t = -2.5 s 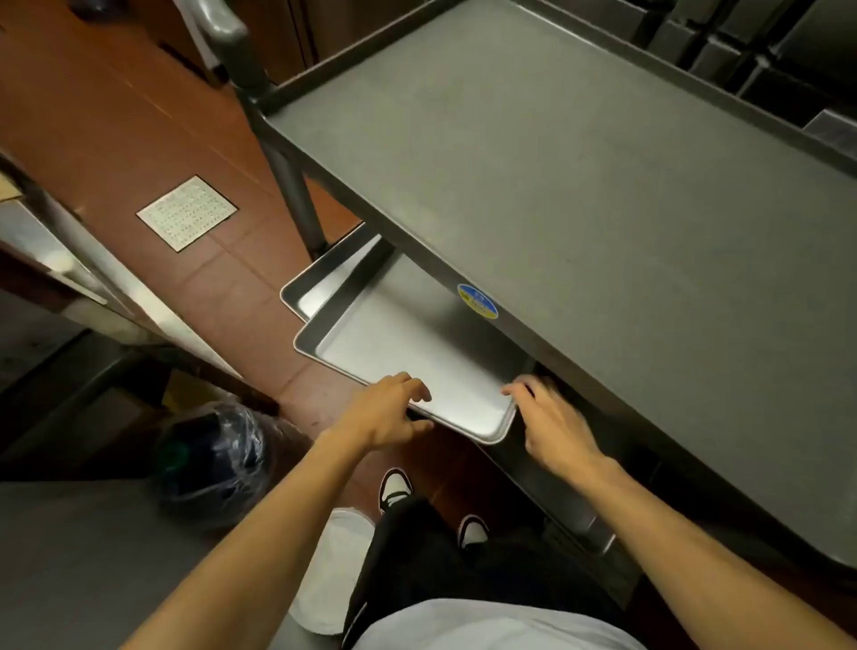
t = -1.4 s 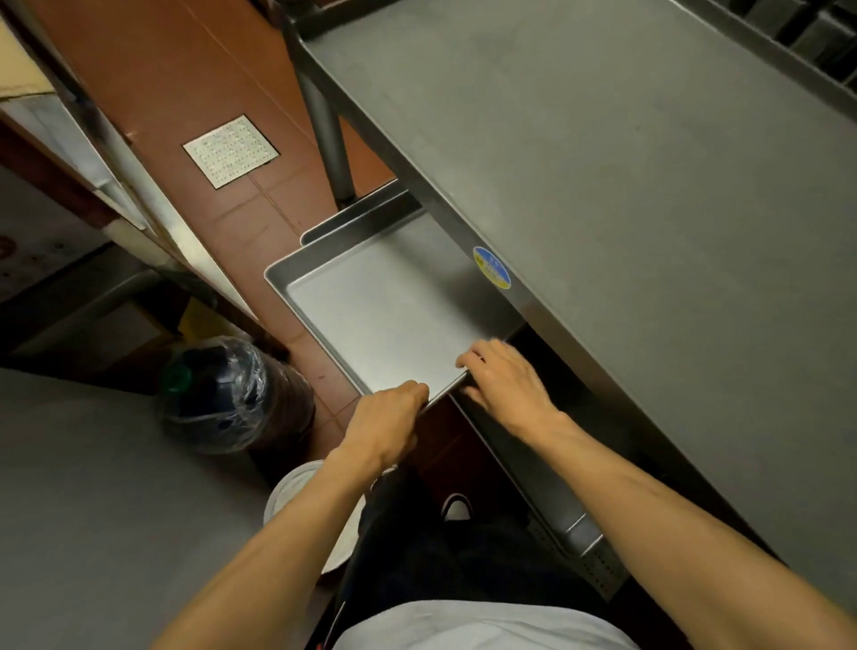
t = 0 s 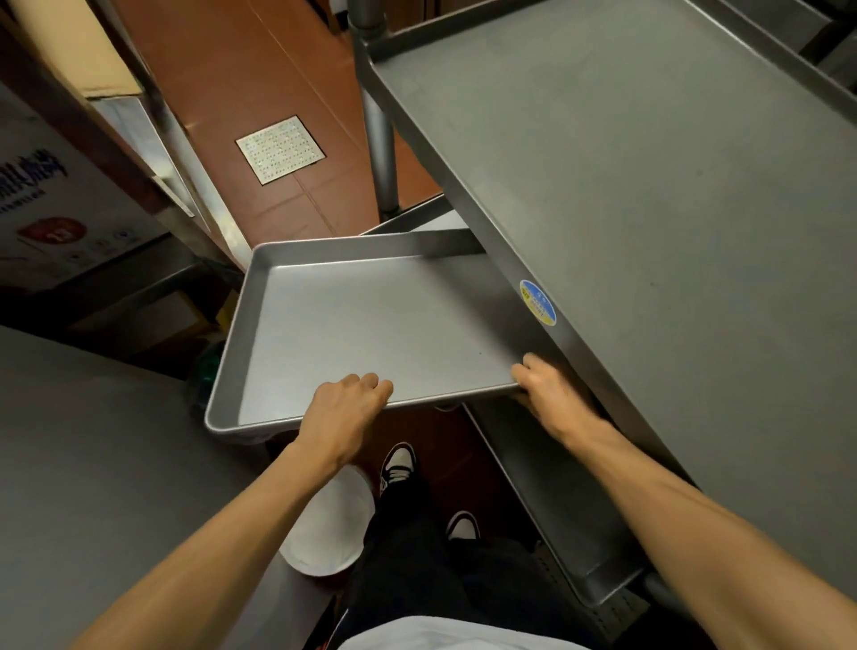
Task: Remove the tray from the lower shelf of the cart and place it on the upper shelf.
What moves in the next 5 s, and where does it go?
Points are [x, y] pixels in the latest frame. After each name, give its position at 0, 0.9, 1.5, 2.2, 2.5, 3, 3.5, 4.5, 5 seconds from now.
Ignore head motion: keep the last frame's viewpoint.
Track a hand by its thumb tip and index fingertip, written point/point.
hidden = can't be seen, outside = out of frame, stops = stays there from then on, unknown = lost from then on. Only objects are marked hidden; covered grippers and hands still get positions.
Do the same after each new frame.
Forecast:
silver metal baking tray: [382, 328] [308, 350] [222, 337] [134, 344] outside hidden outside outside [856, 227]
left hand: [358, 407]/[372, 400] [215, 429]/[223, 407] [103, 400]/[138, 373] outside unknown
right hand: [519, 384]/[525, 381] [418, 429]/[422, 408] [408, 443]/[419, 426] [458, 464]/[484, 437] [507, 582]/[599, 606] unknown

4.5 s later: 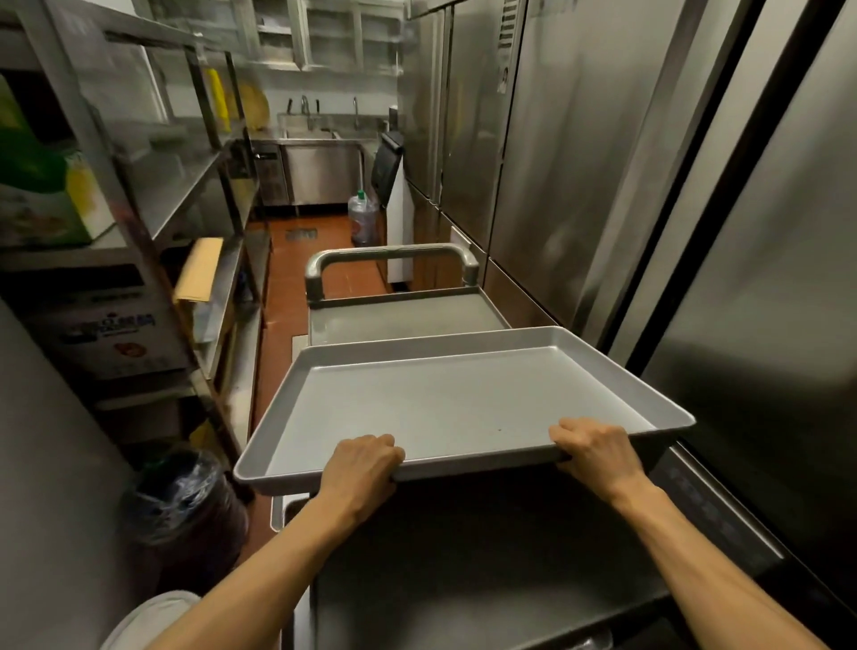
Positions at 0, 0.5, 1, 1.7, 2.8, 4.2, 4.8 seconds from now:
silver metal baking tray: [455, 399] [425, 410] [409, 410] [407, 408] [380, 404] [380, 408] [460, 444]
left hand: [388, 472]/[386, 462] [408, 491]/[394, 478] [402, 494]/[381, 483] [391, 492]/[380, 485] [319, 468]/[319, 447] [246, 425]/[278, 436] [336, 383]/[338, 383]
right hand: [575, 472]/[572, 455] [533, 455]/[543, 444] [512, 464]/[524, 458] [514, 469]/[518, 467] [389, 481]/[390, 450] [384, 505]/[389, 505] [365, 508]/[373, 509]

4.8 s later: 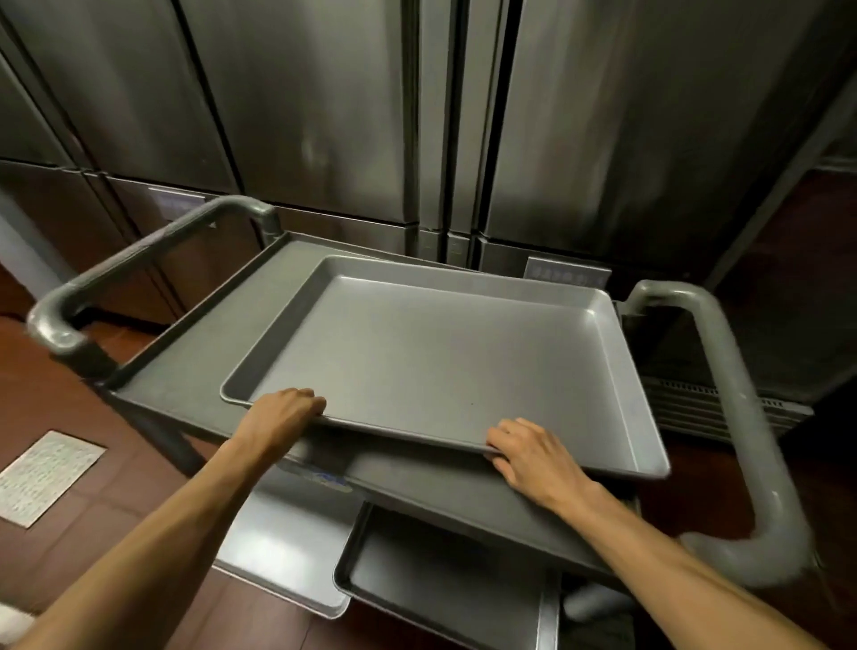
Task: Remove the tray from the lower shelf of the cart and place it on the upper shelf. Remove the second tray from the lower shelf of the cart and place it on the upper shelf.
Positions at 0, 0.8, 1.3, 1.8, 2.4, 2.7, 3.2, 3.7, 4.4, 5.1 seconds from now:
silver metal baking tray: [455, 576] [455, 576] [455, 576] [445, 570] [438, 575] [417, 566] [387, 546] [363, 574] [367, 566] [356, 553]
left hand: [313, 414]/[312, 414] [377, 532]/[364, 516] [371, 638]/[364, 608] [413, 648]/[417, 610] [412, 614]/[437, 600] [364, 609]/[385, 596] [385, 623]/[388, 626] [326, 640]/[318, 641] [390, 640]/[394, 615] [317, 642]/[330, 626]
right hand: [491, 455]/[496, 448] [433, 528]/[437, 496] outside/[427, 616] outside/[470, 609] outside outside outside [481, 614]/[466, 615] [437, 638]/[426, 630] [504, 608]/[504, 589]

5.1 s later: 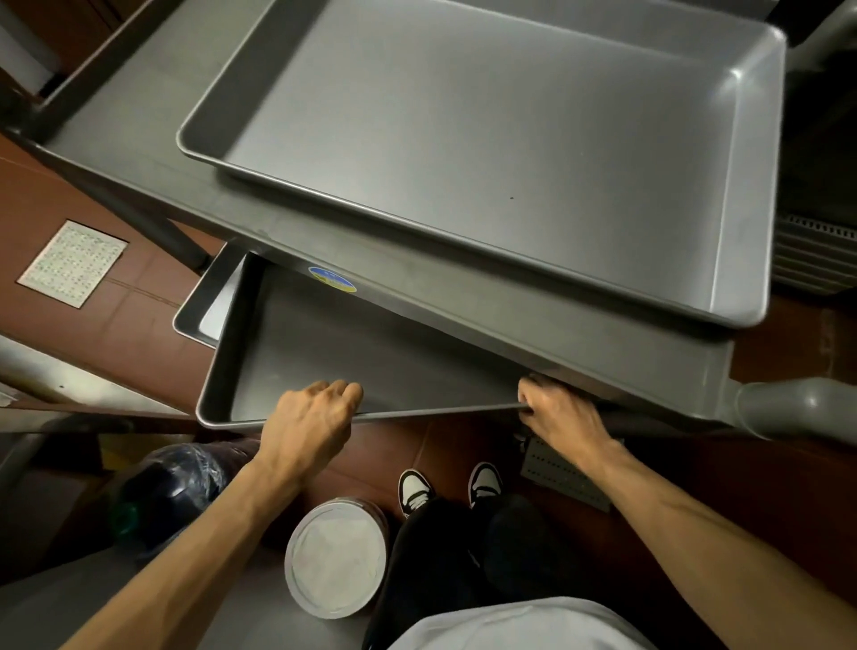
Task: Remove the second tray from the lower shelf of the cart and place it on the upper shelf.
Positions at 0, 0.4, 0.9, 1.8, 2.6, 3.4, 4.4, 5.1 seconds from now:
silver metal baking tray: [368, 355] [353, 349] [232, 349] hidden hidden hidden outside [526, 36]
left hand: [327, 429]/[338, 418] [285, 433]/[300, 415] [85, 454]/[102, 428] unknown
right hand: [522, 419]/[526, 404] [506, 425]/[510, 406] [402, 459]/[414, 440] [132, 642]/[220, 584] unknown

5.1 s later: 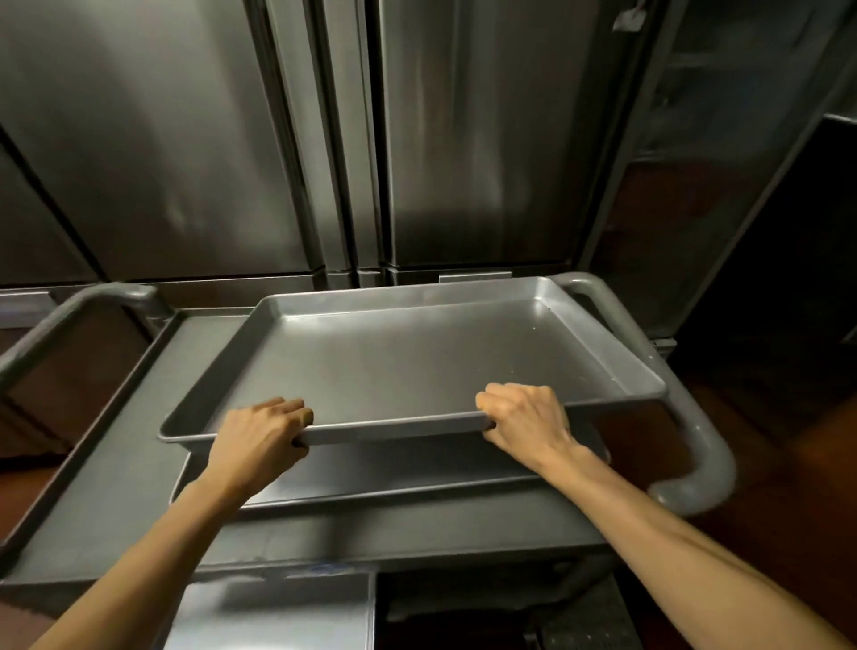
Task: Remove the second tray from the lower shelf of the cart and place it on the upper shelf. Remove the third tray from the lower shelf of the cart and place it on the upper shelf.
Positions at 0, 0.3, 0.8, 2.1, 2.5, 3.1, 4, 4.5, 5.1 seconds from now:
silver metal baking tray: [408, 359] [405, 379] [384, 389] [384, 399] stops
left hand: [285, 455]/[288, 446] [285, 484]/[285, 475] [270, 506]/[267, 487] [303, 501]/[281, 497] [308, 537]/[286, 496] outside/[313, 643] outside outside outside
right hand: [500, 443]/[497, 425] [495, 467]/[489, 449] [473, 477]/[469, 460] [433, 499]/[447, 489] [399, 520]/[405, 494] [380, 648]/[365, 630] outside/[386, 615] [398, 637]/[376, 594] [396, 628]/[384, 627]

